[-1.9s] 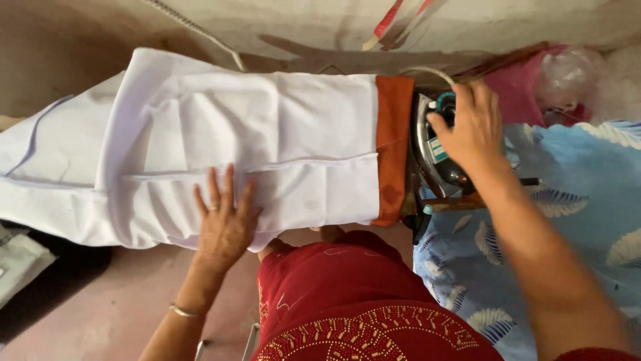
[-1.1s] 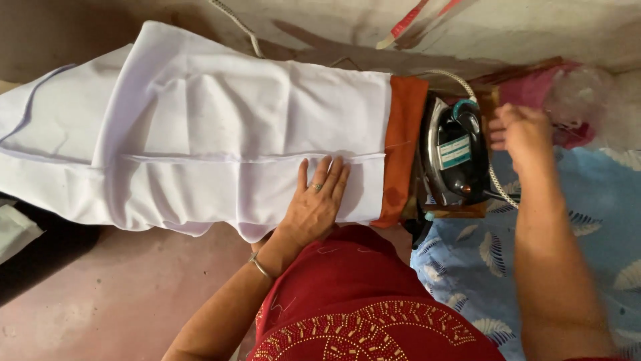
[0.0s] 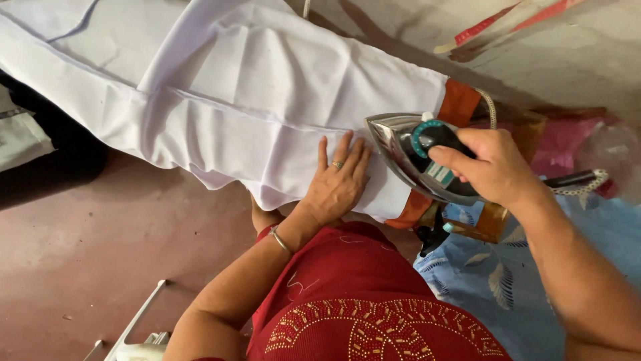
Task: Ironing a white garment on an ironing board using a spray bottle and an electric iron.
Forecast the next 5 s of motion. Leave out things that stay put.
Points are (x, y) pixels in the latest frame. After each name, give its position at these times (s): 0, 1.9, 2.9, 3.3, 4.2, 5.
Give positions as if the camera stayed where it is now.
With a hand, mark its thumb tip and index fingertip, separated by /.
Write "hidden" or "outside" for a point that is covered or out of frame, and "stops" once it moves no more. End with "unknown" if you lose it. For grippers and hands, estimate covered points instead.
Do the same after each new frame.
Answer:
black and chrome electric iron with teal dial: (429, 155) (487, 171) (457, 167) (464, 174) (465, 167) (423, 161)
left hand: (367, 173)/(369, 146) (395, 167)/(403, 153) (379, 166)/(384, 147) (375, 170)/(382, 155) (396, 176)/(404, 163) (349, 156)/(345, 136)

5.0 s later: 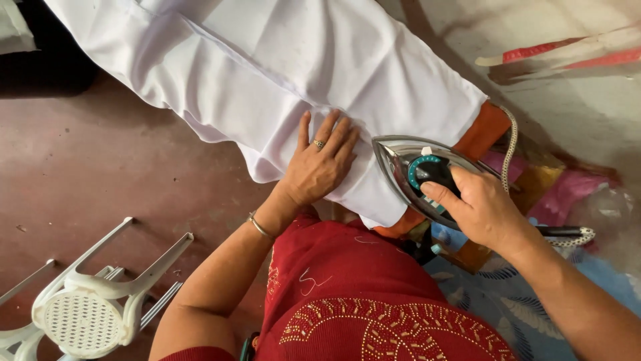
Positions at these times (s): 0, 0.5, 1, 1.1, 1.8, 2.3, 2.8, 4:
black and chrome electric iron with teal dial: (429, 178) (408, 160) (394, 150) (383, 142) (387, 142) (388, 143) (394, 151) (433, 177)
white garment: (285, 85) (279, 75) (268, 68) stops
left hand: (355, 151)/(357, 130) (226, 48)/(182, 20) (214, 27)/outside (217, 28)/outside (329, 134)/(329, 103) (324, 132)/(320, 95) (321, 131)/(312, 94) (362, 152)/(369, 127)
right hand: (428, 185)/(466, 198) (405, 164)/(437, 177) (387, 154)/(416, 168) (377, 144)/(411, 161) (379, 138)/(409, 154) (375, 139)/(408, 154) (384, 147)/(416, 161) (424, 176)/(452, 189)

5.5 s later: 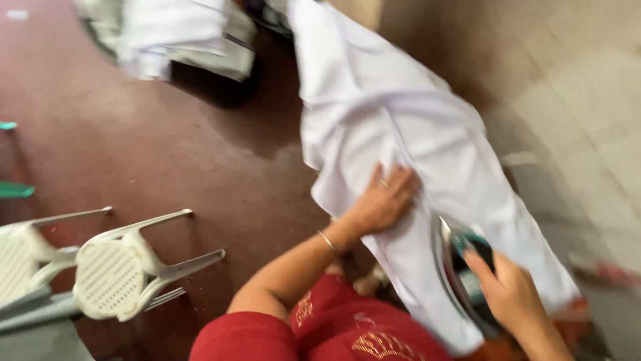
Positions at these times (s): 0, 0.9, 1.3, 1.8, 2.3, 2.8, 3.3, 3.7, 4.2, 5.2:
black and chrome electric iron with teal dial: (466, 273) (446, 238) (467, 271) (458, 258) (445, 241) (449, 235) (460, 254) (439, 228) (454, 244) (471, 269)
left hand: (408, 203)/(417, 180) (394, 183)/(399, 150) (395, 181)/(400, 147) (413, 177)/(397, 135) (404, 170)/(392, 133) (395, 164)/(395, 131) (413, 169)/(389, 130) (415, 166)/(390, 128) (414, 165)/(389, 127) (427, 172)/(386, 124)
right hand: (469, 252)/(479, 274) (448, 222)/(457, 252) (471, 254)/(479, 285) (459, 242)/(466, 269) (446, 216)/(459, 253) (448, 212)/(462, 248) (460, 236)/(472, 266) (443, 214)/(467, 243) (456, 231)/(468, 254) (472, 259)/(481, 281)

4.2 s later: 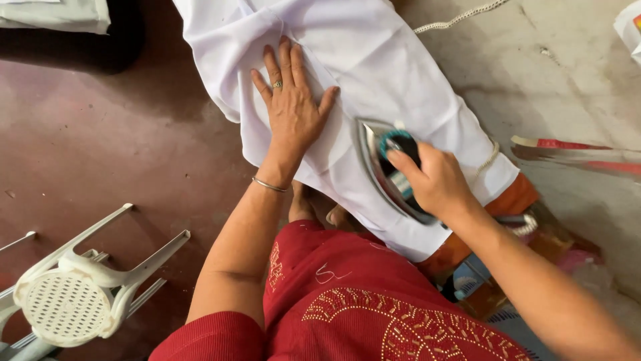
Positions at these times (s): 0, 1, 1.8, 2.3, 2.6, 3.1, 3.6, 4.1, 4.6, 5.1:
black and chrome electric iron with teal dial: (396, 168) (416, 187) (377, 159) (370, 151) (431, 212) (434, 206) (355, 138) (380, 148) (376, 139) (322, 91)
left hand: (337, 88)/(294, 47) (352, 93)/(289, 45) (316, 80)/(289, 49) (324, 82)/(291, 48) (347, 95)/(288, 46) (347, 92)/(288, 42) (298, 79)/(293, 48) (301, 84)/(293, 45) (301, 86)/(295, 45) (279, 85)/(273, 38)
right hand: (394, 154)/(411, 174) (415, 178)/(428, 195) (370, 135)/(394, 158) (360, 124)/(386, 150) (434, 200)/(442, 211) (434, 199)/(441, 206) (346, 112)/(374, 137) (381, 129)/(402, 158) (376, 123)/(400, 148) (309, 57)/(344, 75)

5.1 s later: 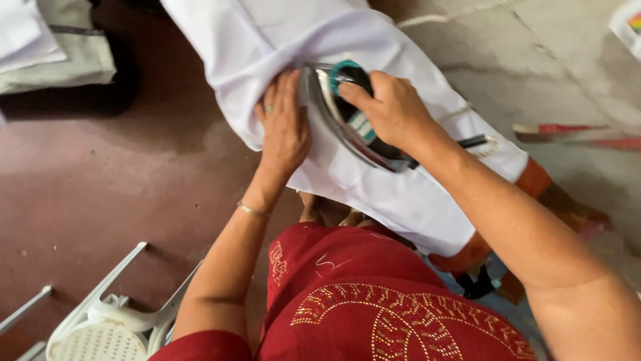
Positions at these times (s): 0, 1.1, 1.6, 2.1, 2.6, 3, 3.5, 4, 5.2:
black and chrome electric iron with teal dial: (353, 115) (439, 182) (502, 225) (457, 195) (428, 163) (415, 148) (409, 150) (412, 153) hidden
white garment: (335, 125) (349, 117) (366, 124) stops
left hand: (302, 113)/(296, 72) (431, 156)/(431, 150) (473, 200)/(492, 176) (384, 151)/(394, 137) (374, 136)/(370, 108) (354, 120)/(353, 87) (345, 116)/(340, 73) (332, 108)/(308, 67) (324, 93)/(312, 58)
right hand: (341, 88)/(369, 98) (511, 242)/(513, 255) (567, 229)/(567, 211) (450, 189)/(474, 202) (423, 155)/(446, 170) (407, 140)/(429, 154) (401, 140)/(424, 155) (407, 153)/(413, 155) unknown

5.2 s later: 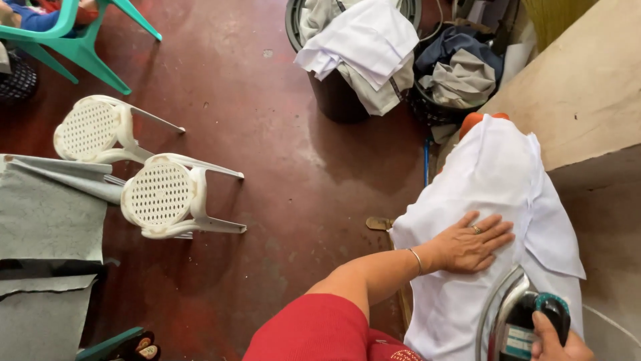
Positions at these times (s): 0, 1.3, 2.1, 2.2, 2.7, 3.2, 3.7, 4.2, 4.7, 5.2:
white garment: (491, 226) (479, 327) (504, 356) (502, 348) (501, 346) (500, 345) (504, 339) (516, 340) (506, 335) (511, 335)
left hand: (493, 258)/(512, 235) outside (519, 327)/(529, 325) (520, 332)/(525, 329) (517, 333)/(517, 325) (516, 323)/(517, 320) (522, 319)/(524, 308) (535, 313)/(533, 301) (510, 300)/(517, 292) (528, 292)/(522, 290)

